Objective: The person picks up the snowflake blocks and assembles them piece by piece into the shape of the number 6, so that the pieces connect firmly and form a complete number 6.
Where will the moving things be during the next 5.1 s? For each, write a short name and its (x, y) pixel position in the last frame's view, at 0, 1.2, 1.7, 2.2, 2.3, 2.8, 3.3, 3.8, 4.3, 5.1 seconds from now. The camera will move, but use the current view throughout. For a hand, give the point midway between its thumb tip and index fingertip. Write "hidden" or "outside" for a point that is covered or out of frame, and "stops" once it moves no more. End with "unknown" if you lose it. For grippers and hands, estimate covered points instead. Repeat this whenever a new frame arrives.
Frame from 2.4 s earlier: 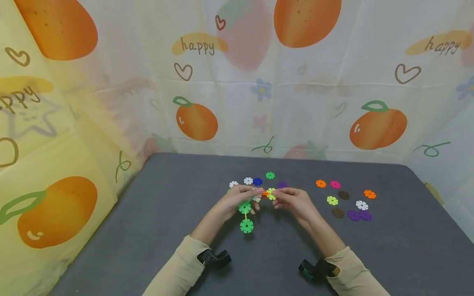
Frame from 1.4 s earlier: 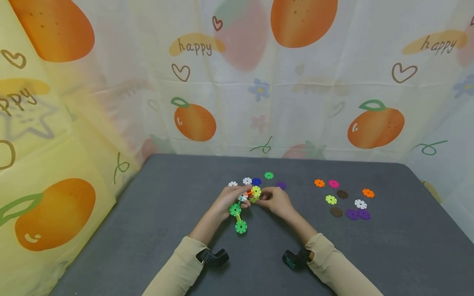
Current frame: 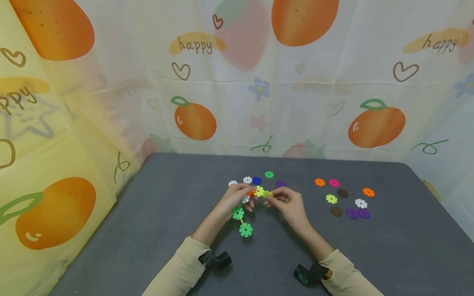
multicolored snowflake block chain: (242, 205) (221, 191) (220, 191) (221, 191) (221, 191) (224, 194) (235, 202) (241, 207) stops
yellow snowflake block: (259, 192) (231, 174) (229, 173) (230, 173) (231, 174) (234, 176) (248, 187) (255, 193) (255, 196) hidden
yellow snowflake block: (267, 194) (238, 173) (236, 172) (238, 172) (238, 173) (241, 176) (255, 188) (261, 193) (262, 194) (256, 196)
pink snowflake block: hidden (250, 189) (250, 189) (248, 189) (248, 189) (269, 194) (270, 197) (271, 195) stops
blue snowflake block: (256, 180) (256, 180) (257, 180) (258, 179) (261, 179) (270, 186) (280, 194) hidden hidden hidden
orange snowflake block: hidden (240, 190) (240, 190) (241, 190) (244, 189) (261, 192) stops
yellow snowflake block: hidden (231, 192) (231, 192) (232, 192) (236, 192) (253, 196) stops
white snowflake block: (233, 183) (233, 183) (233, 183) (233, 184) (236, 183) (251, 186) stops
white snowflake block: (247, 180) (247, 180) (247, 180) (244, 181) (246, 181) (259, 185) (271, 189) (272, 186) stops
left hand: (252, 190) (225, 174) (223, 173) (224, 173) (225, 174) (228, 176) (241, 185) (250, 191) (253, 193) (254, 193)
right hand: (262, 196) (259, 192) (238, 183) (228, 189) (232, 189) (254, 194) (266, 194) (264, 197) (267, 196) (269, 194)

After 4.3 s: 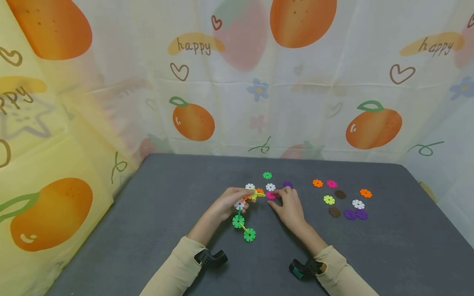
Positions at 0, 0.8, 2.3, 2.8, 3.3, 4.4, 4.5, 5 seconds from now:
multicolored snowflake block chain: (240, 210) (238, 211) (239, 212) (235, 213) stops
yellow snowflake block: (253, 197) hidden (249, 201) (246, 201) (242, 203) (240, 198) stops
yellow snowflake block: (261, 195) (254, 197) (258, 197) (253, 199) (249, 198) (247, 193) stops
pink snowflake block: (271, 196) (272, 198) (264, 196) (260, 200) (257, 198) (253, 191) stops
blue snowflake block: hidden hidden hidden (279, 192) (278, 194) (270, 189) (268, 190) (263, 192)
right hand: (265, 196) (267, 195) (262, 193) (276, 190) (278, 195) (269, 190) (267, 191) (261, 194)

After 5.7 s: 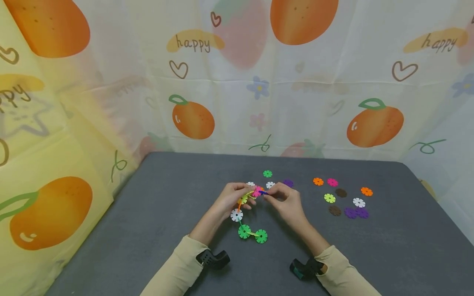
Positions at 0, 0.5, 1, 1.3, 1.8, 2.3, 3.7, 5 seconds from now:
yellow snowflake block: (244, 199) (238, 200) (240, 203) (241, 203) (240, 203) (239, 205) (235, 205) (234, 206)
yellow snowflake block: (250, 193) (244, 195) (246, 197) (246, 197) hidden hidden (240, 199) (239, 198)
pink snowflake block: (257, 192) (251, 192) (253, 195) (253, 195) (252, 196) (251, 196) (246, 195) (244, 194)
blue snowflake block: (263, 192) (258, 193) (260, 196) (260, 197) (260, 196) (258, 195) (252, 192) (249, 190)
orange snowflake block: (260, 190) (260, 190) (260, 190) (260, 190) (269, 194) (270, 197) (260, 190) (258, 188)

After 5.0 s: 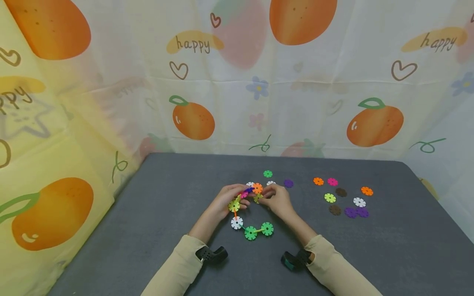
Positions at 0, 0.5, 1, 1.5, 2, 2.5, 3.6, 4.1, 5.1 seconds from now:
multicolored snowflake block chain: (236, 223) (237, 225) (238, 229) (239, 230) (240, 229) (243, 231) (242, 231) (243, 232) (244, 227)
yellow snowflake block: (258, 198) (265, 199) (265, 196) (264, 197) (267, 194) (268, 194) (267, 194) (266, 195) (270, 190)
right hand: (256, 197) (262, 198) (262, 197) (261, 198) (262, 196) (263, 196) (263, 195) (263, 197) (266, 191)

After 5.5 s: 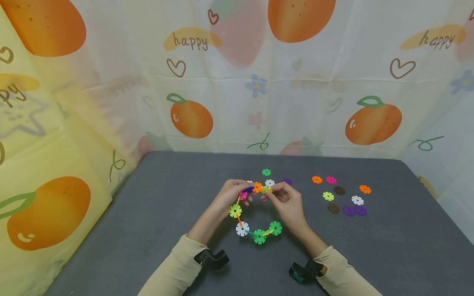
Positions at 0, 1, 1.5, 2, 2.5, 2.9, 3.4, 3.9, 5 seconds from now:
multicolored snowflake block chain: (242, 229) (231, 223) (230, 224) (233, 226) (239, 229) (241, 231) (244, 233) stops
yellow snowflake block: (235, 210) (224, 208) (223, 209) (225, 211) (231, 214) (232, 215) (234, 219) (237, 222) (238, 232)
yellow snowflake block: (238, 201) (226, 200) (225, 201) (228, 203) hidden hidden hidden hidden (237, 223)
pink snowflake block: (243, 195) (231, 194) (229, 194) (232, 197) (238, 200) (238, 201) (240, 205) (243, 208) (237, 215)
blue snowflake block: (250, 189) (236, 188) (234, 188) (237, 192) (243, 195) hidden hidden hidden (243, 208)
orange snowflake block: (257, 187) (243, 186) (242, 187) (245, 190) (251, 193) (250, 192) (251, 193) (252, 194) (249, 205)
yellow snowflake block: (267, 190) (250, 187) (249, 188) (252, 192) (258, 195) (258, 195) (259, 195) (261, 196) (257, 202)
white snowflake block: (249, 183) (249, 183) (249, 183) (255, 189) (268, 195) (266, 198) (267, 195) (268, 197) (263, 203)
left hand: (250, 185) (237, 184) (235, 184) (239, 186) (246, 189) (249, 191) (251, 191) (254, 192) (253, 198)
right hand: (262, 192) (259, 193) (248, 187) (248, 188) (263, 193) (263, 196) (264, 194) (264, 195) (268, 184)

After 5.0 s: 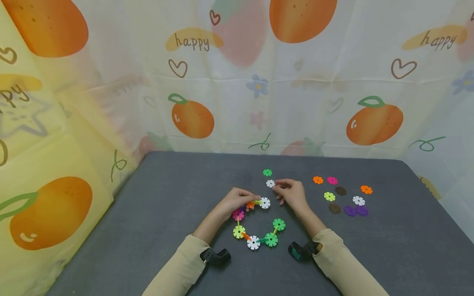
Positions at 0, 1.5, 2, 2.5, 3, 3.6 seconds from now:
yellow snowflake block: (258, 202) (253, 200) (251, 198) (253, 200) (249, 195) (255, 202)
white snowflake block: (264, 203) (260, 198) (257, 196) (259, 198) (256, 194) (262, 199)
white snowflake block: (270, 183) (273, 194) (271, 197) (267, 201) (269, 197) (264, 203)
right hand: (269, 184) (271, 193) (268, 197) (263, 202) (266, 198) (261, 202)

